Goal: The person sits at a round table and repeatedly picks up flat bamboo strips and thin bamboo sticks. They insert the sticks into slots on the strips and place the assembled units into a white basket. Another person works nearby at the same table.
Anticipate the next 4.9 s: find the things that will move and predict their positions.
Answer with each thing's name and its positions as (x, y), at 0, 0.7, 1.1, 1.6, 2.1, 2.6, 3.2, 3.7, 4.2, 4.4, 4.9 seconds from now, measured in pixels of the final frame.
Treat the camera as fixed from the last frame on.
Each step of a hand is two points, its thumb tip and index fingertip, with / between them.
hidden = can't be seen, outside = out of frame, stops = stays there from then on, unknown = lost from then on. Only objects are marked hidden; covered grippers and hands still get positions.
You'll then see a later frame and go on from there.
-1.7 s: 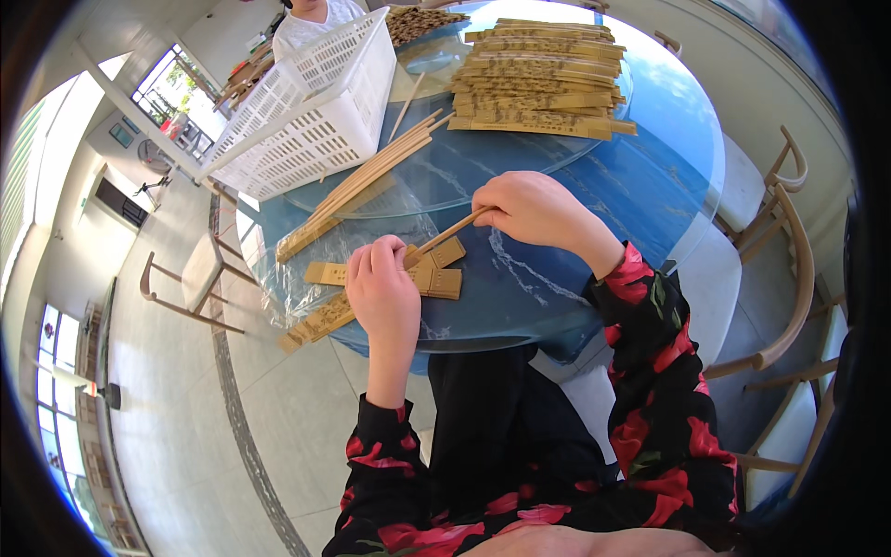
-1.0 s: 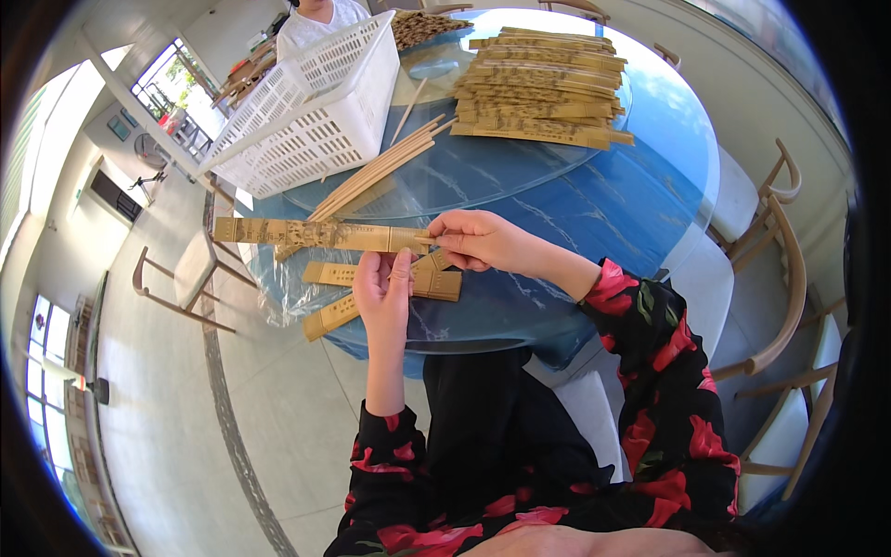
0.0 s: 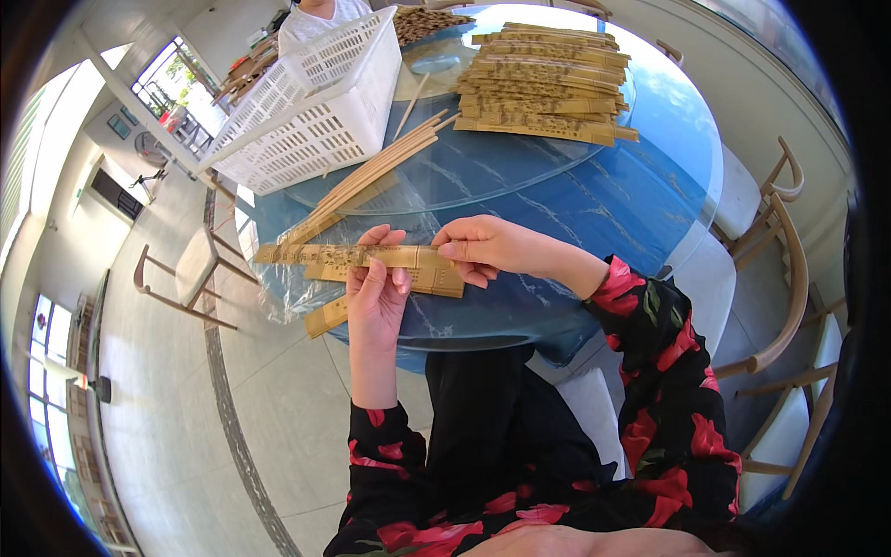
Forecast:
printed brown paper sleeve: (355, 256) (354, 265) (346, 267) (344, 266) (339, 269) (327, 280) (328, 274) (336, 264) (328, 266) (329, 261) (327, 254)
thin bamboo chopstick: hidden hidden hidden (387, 170) (426, 160) (461, 193) (415, 235) (361, 259) (389, 248) (392, 239) (397, 238)
left hand: (371, 257)/(379, 230) (374, 258)/(382, 238) (371, 253)/(379, 238) (375, 249)/(387, 237) (358, 250)/(367, 236) (336, 264)/(339, 246) (356, 256)/(361, 236) (379, 252)/(388, 239) (346, 254)/(357, 238) (360, 251)/(374, 233) (363, 253)/(374, 235)
right hand: (440, 247)/(433, 261) (446, 239)/(434, 253) (441, 210)/(439, 204) (410, 169)/(406, 167) (459, 157)/(452, 147) (501, 174)/(496, 171) (485, 209)/(463, 188) (445, 249)/(421, 224) (468, 213)/(447, 229) (470, 204)/(450, 220) (469, 211)/(450, 215)

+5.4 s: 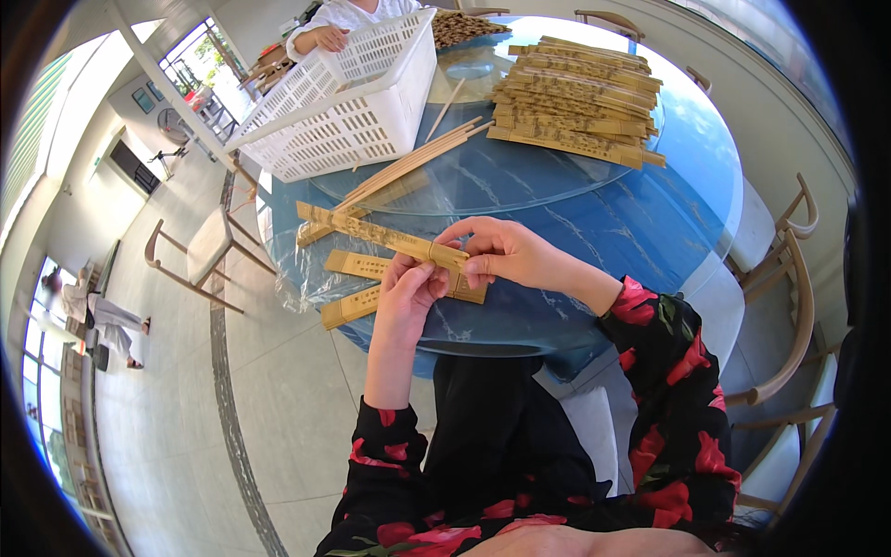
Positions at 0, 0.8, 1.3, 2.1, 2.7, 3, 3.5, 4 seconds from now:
printed brown paper sleeve: (381, 235) (392, 240) (379, 240) (421, 229) (564, 115) hidden hidden hidden
left hand: (425, 256)/(438, 246) (429, 261)/(442, 249) (433, 267)/(451, 249) (444, 258)/(450, 259) (448, 258)/(454, 258) (452, 261)/(456, 261) (458, 263)/(464, 260) (335, 197)/(337, 194)
right hand: (465, 269)/(438, 242) (473, 262)/(444, 244) (472, 263)/(450, 239) (511, 182)/(497, 185) (643, 123)/(641, 113) (545, 159)/(544, 132) (529, 178)/(525, 165) (525, 184)/(519, 181)

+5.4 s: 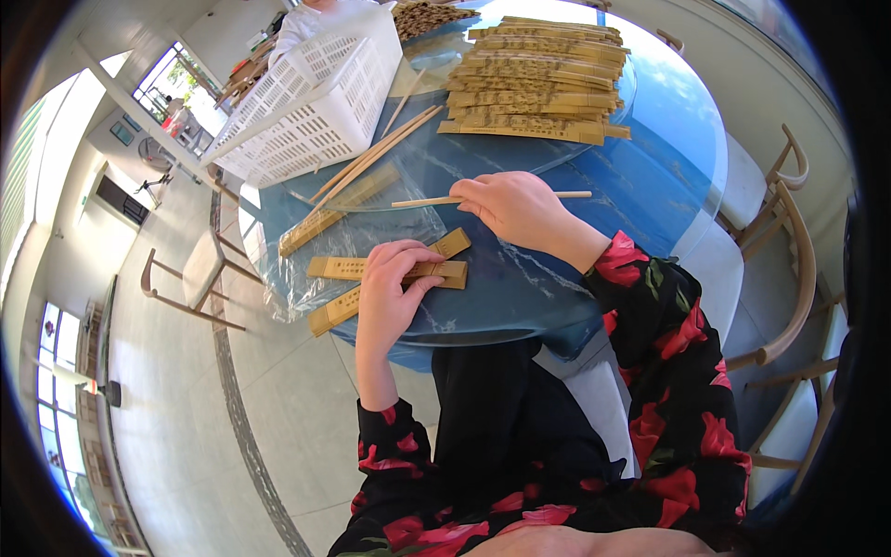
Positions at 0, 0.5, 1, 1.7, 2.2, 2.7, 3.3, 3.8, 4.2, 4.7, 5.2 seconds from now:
printed brown paper sleeve: hidden (347, 251) (443, 197) (347, 286) (385, 257) (386, 266) (389, 272) (389, 270) (388, 271) (382, 269) (368, 267)
thin bamboo chopstick: (491, 199) (467, 232) (495, 132) (464, 221) (459, 233) (458, 235) (464, 242) (465, 240) (465, 240) (478, 208) (483, 228)
left hand: (434, 277)/(432, 259) (415, 254)/(412, 241) (390, 252)/(386, 250) (383, 254)/(380, 249) (405, 248)/(405, 243) (434, 259)/(426, 253) (458, 281)/(451, 252) (454, 277)/(447, 251) (450, 273)/(447, 251) (426, 263)/(424, 245) (402, 258)/(400, 238)
right hand: (462, 206)/(463, 197) (457, 245)/(451, 237) (493, 141)/(497, 142) (450, 246)/(448, 230) (459, 245)/(460, 246) (461, 255)/(469, 262) (462, 268)/(467, 273) (460, 261)/(464, 266) (459, 261)/(469, 265) (478, 203)/(478, 229) (487, 225)/(485, 246)

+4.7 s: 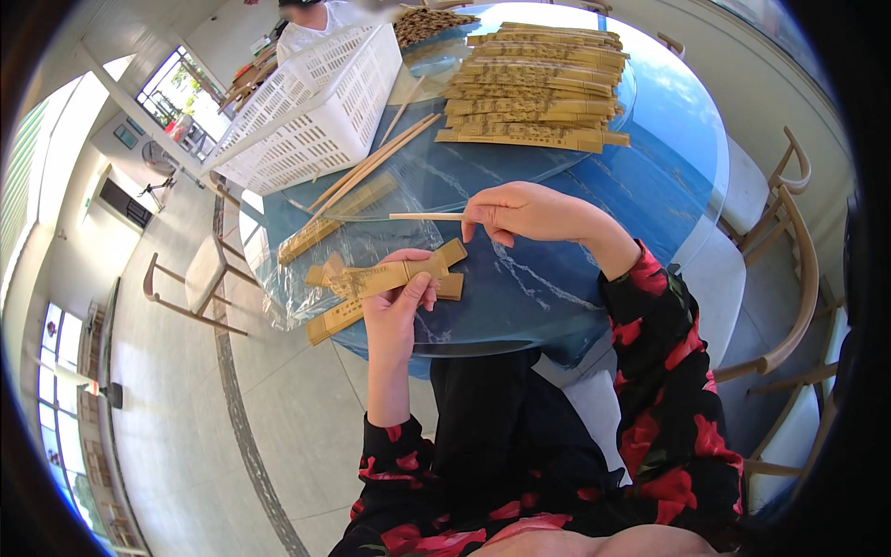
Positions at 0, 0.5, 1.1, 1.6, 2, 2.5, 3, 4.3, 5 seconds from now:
printed brown paper sleeve: (379, 278) (365, 276) (361, 278) (340, 273) (331, 269) (336, 258) (336, 271) (338, 275) (325, 282)
thin bamboo chopstick: (473, 217) (479, 238) (486, 237) (431, 246) (402, 254) (356, 260) (361, 267) (355, 269) (345, 272)
thin bamboo chopstick: hidden hidden hidden hidden hidden hidden hidden (389, 170) (463, 158)
left hand: (422, 272)/(420, 254) (398, 268)/(397, 248) (396, 264)/(381, 237) (366, 268)/(356, 249) (380, 265)/(360, 245) (388, 263)/(376, 241) (402, 266)/(387, 233) (405, 260)/(392, 235) (382, 266)/(368, 244)
right hand: (473, 212)/(473, 239) (483, 235)/(482, 255) (446, 251)/(446, 238) (454, 242)/(457, 238) (470, 244)/(468, 244) (446, 254)/(423, 243) (453, 246)/(427, 232) (393, 169)/(388, 167) (462, 162)/(448, 150)

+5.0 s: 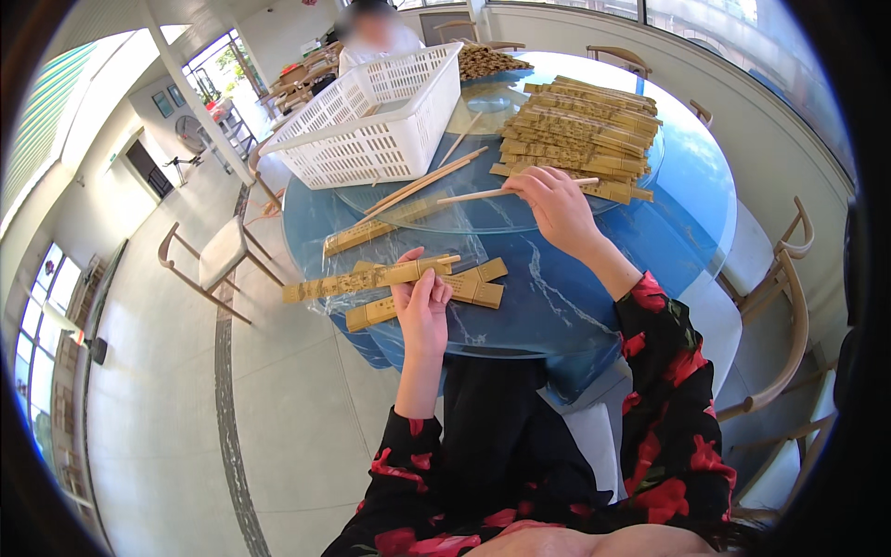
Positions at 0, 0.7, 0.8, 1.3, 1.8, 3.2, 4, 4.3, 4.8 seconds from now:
printed brown paper sleeve: (369, 278) (349, 295) (347, 296) (353, 284) (369, 273) (348, 270) (390, 245) (395, 253) (410, 290)
thin bamboo chopstick: (390, 273) (370, 285) (369, 286) (374, 277) hidden hidden hidden hidden hidden
thin bamboo chopstick: (517, 191) (509, 241) (507, 245) (513, 259) (510, 268) (476, 254) (410, 253) (414, 258) hidden
left hand: (426, 273)/(416, 251) (405, 276)/(394, 256) (407, 276)/(396, 256) (424, 271)/(422, 251) (415, 265)/(442, 257) (402, 275)/(399, 282) (435, 280)/(432, 282) (397, 261)/(411, 247) (353, 270)/(360, 261)
right hand: (515, 194)/(505, 182) (496, 249)/(490, 246) (495, 253)/(489, 250) (485, 267)/(473, 261) (474, 275)/(465, 261) (520, 254)/(521, 262) (471, 285)/(484, 298) (469, 292)/(488, 310) (474, 315)/(477, 337)

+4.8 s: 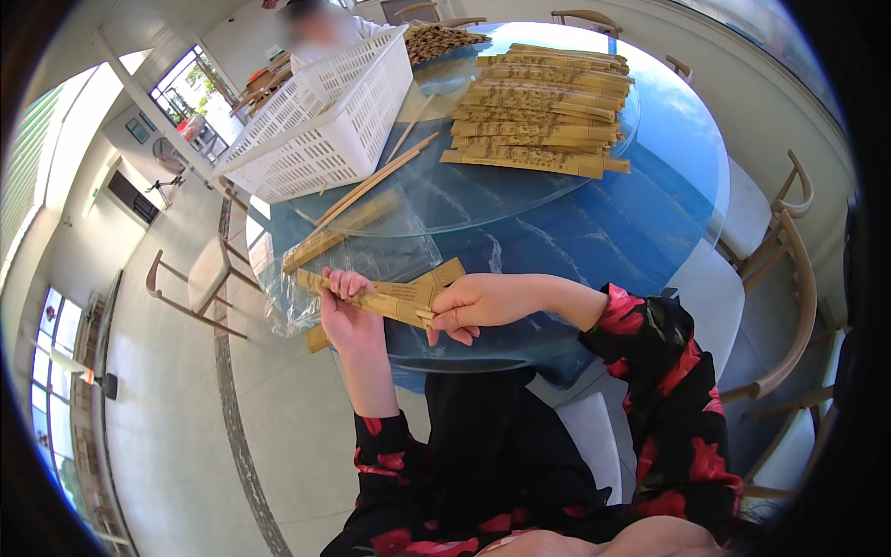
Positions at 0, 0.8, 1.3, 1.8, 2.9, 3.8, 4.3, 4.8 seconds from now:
printed brown paper sleeve: (369, 299) (366, 304) (364, 304) (357, 297) (546, 91) hidden hidden hidden
thin bamboo chopstick: hidden hidden hidden (373, 185) (373, 185) (373, 185) (373, 185) (472, 211)
left hand: (316, 282)/(320, 273) (319, 283)/(325, 281) (318, 284)/(325, 284) (324, 280)/(330, 281) (390, 268)/(403, 253) (400, 259)/(404, 253) (312, 243)/(312, 241) (389, 275)/(379, 260)
right hand: (432, 324)/(441, 345) (431, 340)/(437, 336) (434, 335)/(439, 330) (425, 327)/(442, 322) (606, 90)/(597, 96) (427, 234)/(420, 231) (435, 230)/(425, 226) (446, 224)/(437, 215)

